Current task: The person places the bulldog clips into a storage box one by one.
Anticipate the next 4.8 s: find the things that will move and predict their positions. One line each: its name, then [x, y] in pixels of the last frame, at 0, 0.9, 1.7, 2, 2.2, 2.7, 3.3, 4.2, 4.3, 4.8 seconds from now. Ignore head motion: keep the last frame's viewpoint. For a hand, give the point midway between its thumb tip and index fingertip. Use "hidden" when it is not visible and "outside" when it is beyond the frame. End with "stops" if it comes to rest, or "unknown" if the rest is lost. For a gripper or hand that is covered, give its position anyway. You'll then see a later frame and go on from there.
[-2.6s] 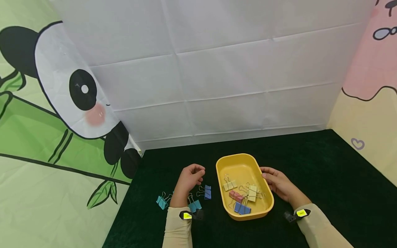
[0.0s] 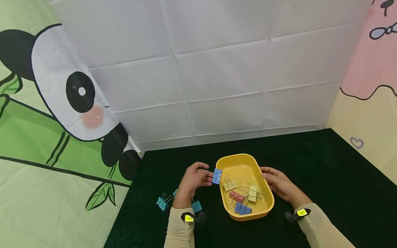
blue bulldog clip: [216, 176] [236, 180] [242, 188] stops
teal bulldog clip: [162, 204] [162, 204] [162, 204] [162, 204] [162, 204] [162, 204] [163, 204] [163, 198] [163, 195] [175, 181]
left hand: [203, 169] [222, 171] [197, 163] [173, 166] [160, 172] [156, 181] [159, 190] [154, 184] [154, 182] [165, 167]

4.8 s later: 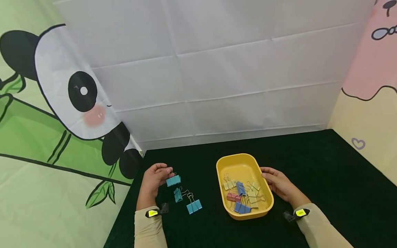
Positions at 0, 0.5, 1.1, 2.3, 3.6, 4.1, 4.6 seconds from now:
teal bulldog clip: [174, 180] [207, 182] [224, 185] [235, 192] stops
left hand: [164, 167] [198, 167] [215, 169] [188, 166] [176, 183] [173, 181] [172, 176]

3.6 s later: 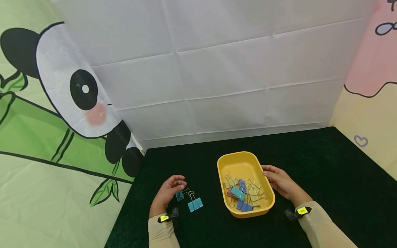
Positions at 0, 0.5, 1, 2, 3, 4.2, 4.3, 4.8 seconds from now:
teal bulldog clip: [180, 196] [179, 194] [181, 190] [201, 176] [227, 189] [238, 200] stops
left hand: [179, 181] [176, 179] [175, 174] [189, 163] [218, 170] [186, 177] [187, 178] [189, 183]

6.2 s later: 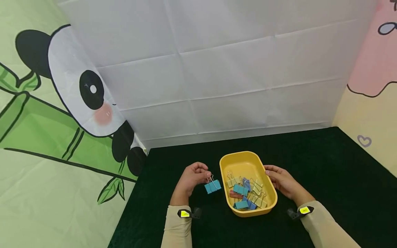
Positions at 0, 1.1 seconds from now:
teal bulldog clip: [213, 186] [238, 195]
left hand: [204, 170] [230, 168]

